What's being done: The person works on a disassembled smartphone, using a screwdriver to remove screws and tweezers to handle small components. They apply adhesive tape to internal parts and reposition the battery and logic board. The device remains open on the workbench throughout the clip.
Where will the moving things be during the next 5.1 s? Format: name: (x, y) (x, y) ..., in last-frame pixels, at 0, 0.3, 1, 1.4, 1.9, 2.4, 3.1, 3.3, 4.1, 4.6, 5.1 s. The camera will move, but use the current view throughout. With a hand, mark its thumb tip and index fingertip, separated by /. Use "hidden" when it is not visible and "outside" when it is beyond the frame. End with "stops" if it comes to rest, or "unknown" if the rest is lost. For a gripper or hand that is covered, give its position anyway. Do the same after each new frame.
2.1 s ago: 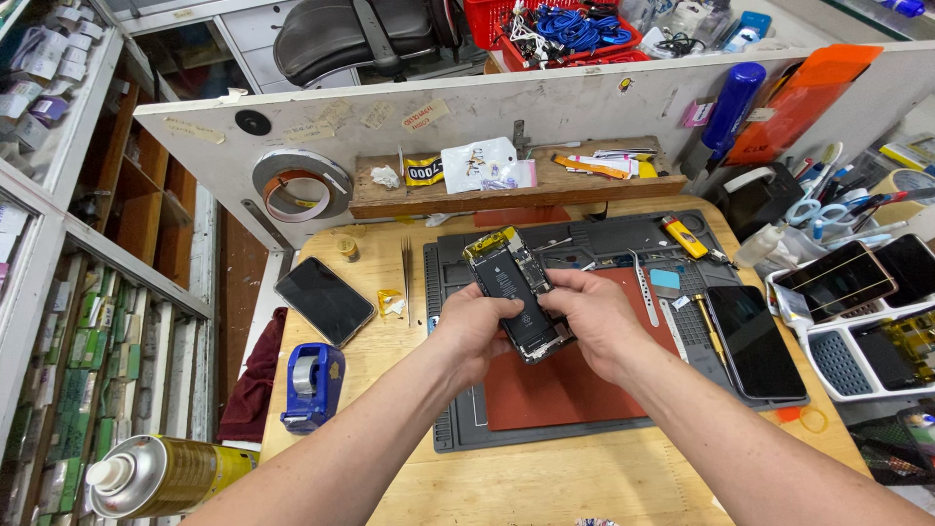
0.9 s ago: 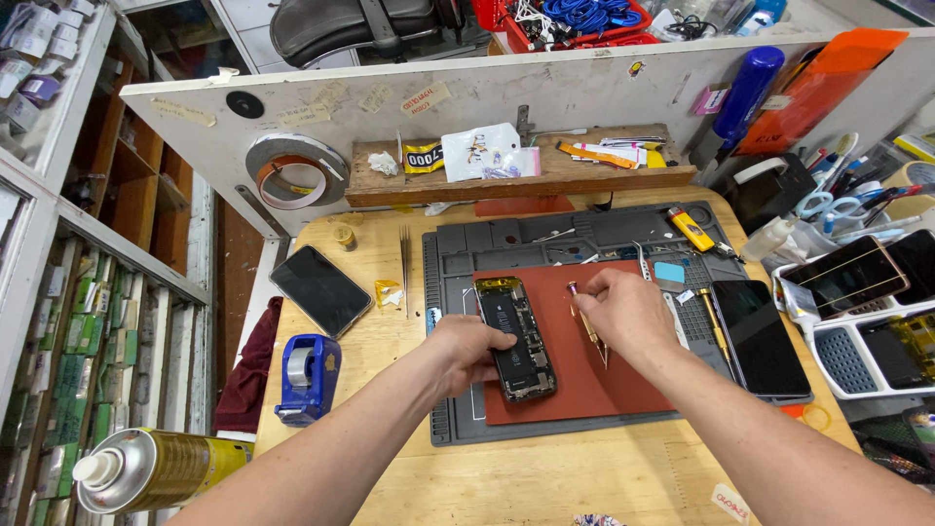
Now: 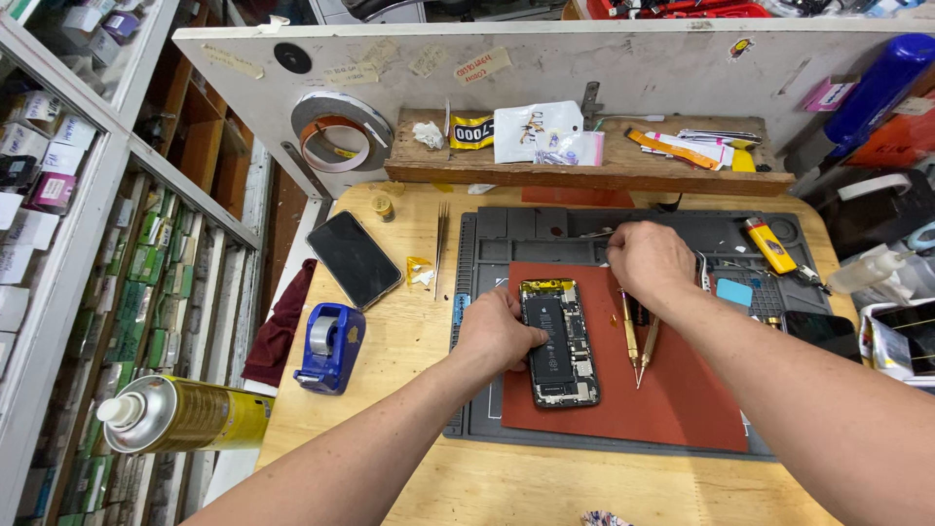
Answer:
opened smartphone with exposed battery: (558, 343) (567, 343) (571, 365) stops
small metal bracket: hidden hidden (588, 318) (580, 305) (577, 301) (577, 298) (577, 310) (572, 330) (523, 330) hidden hidden
left hand: (546, 339)/(520, 319) (543, 341)/(518, 323) (578, 304)/(576, 301) (566, 307)/(560, 288) (565, 297)/(565, 289) (552, 291)/(562, 285) (571, 316)/(567, 297) (566, 326)/(561, 308) (516, 322)/(518, 322) (490, 277)/(489, 274) (487, 247)/(489, 237)
right hand: (616, 251)/(614, 247) (626, 250)/(629, 249) (597, 331)/(608, 326) (602, 310)/(587, 294) (593, 309)/(582, 303) (591, 307)/(581, 296) (591, 320)/(581, 311) (578, 339)/(575, 331) (613, 320)/(606, 309) (620, 327)/(612, 321) (654, 328)/(667, 324)

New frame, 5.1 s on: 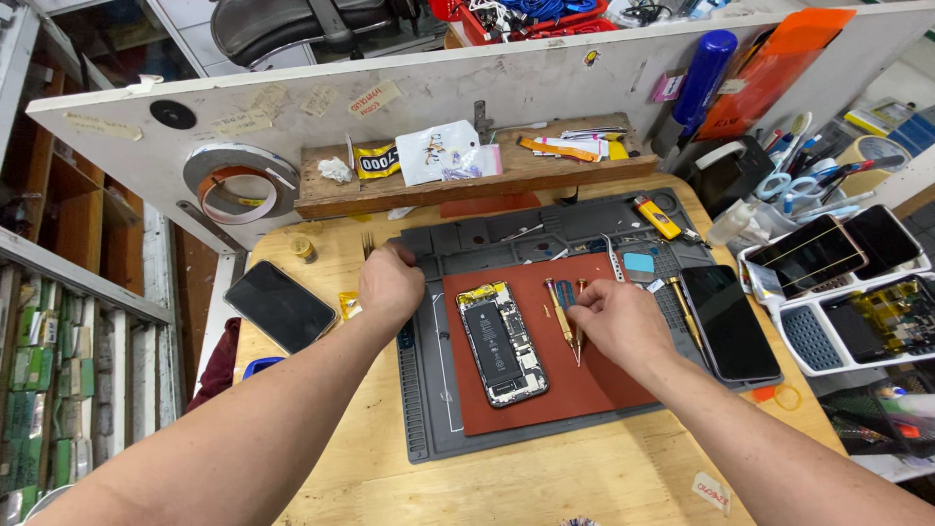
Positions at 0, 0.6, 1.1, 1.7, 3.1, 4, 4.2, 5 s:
opened smartphone with exposed battery: (501, 343) (501, 343) (501, 343) (501, 343) (501, 343) (500, 308) (495, 305) (484, 308)
gold screwdriver with pink cap: (561, 317) (540, 316) (525, 310) (544, 293) (556, 293) hidden hidden hidden
left hand: (408, 271)/(409, 261) (469, 343)/(470, 354) (468, 335)/(464, 346) (507, 310)/(513, 327) (461, 342)/(461, 346) (503, 305)/(497, 288) (508, 307)/(490, 282) (503, 305)/(482, 284)
right hand: (572, 313)/(582, 307) (542, 306)/(552, 315) (528, 294)/(531, 303) (540, 283)/(543, 278) (562, 309)/(562, 311) (531, 298)/(521, 291) (525, 297)/(517, 291) (503, 301)/(505, 291)

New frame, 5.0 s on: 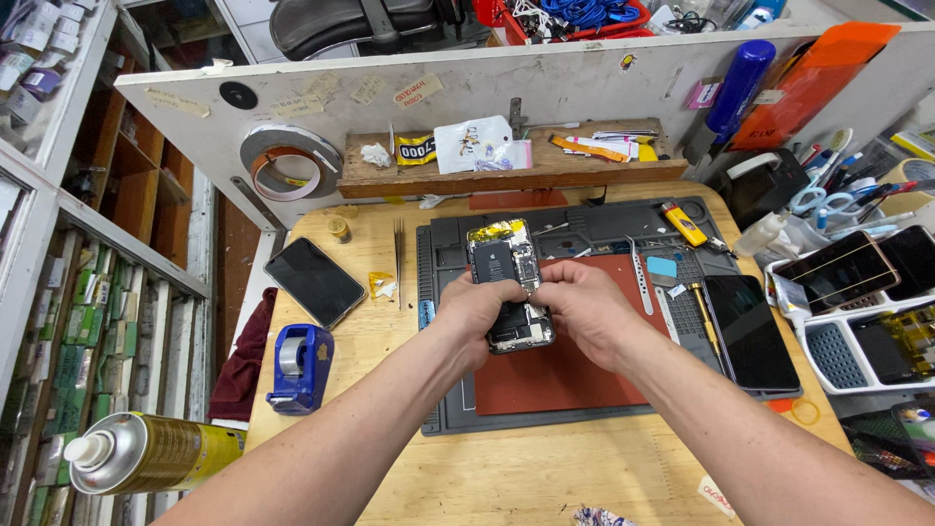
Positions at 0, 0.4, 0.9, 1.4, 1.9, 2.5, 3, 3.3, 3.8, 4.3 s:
left hand: (527, 293)/(508, 273) (525, 293)/(507, 273) (521, 290)/(508, 272) (524, 292)/(517, 274) (523, 294)/(517, 278) (512, 293)/(501, 280) (526, 297)/(508, 277) (521, 299)/(517, 284) (521, 313)/(517, 294) (518, 318)/(513, 294)
right hand: (527, 289)/(530, 281) (527, 291)/(528, 283) (526, 287)/(529, 279) (540, 292)/(535, 280) (540, 287)/(537, 285) (534, 301)/(526, 297) (533, 291)/(535, 295) (539, 296)/(540, 298) (540, 300)/(540, 301) (539, 303)/(535, 304)

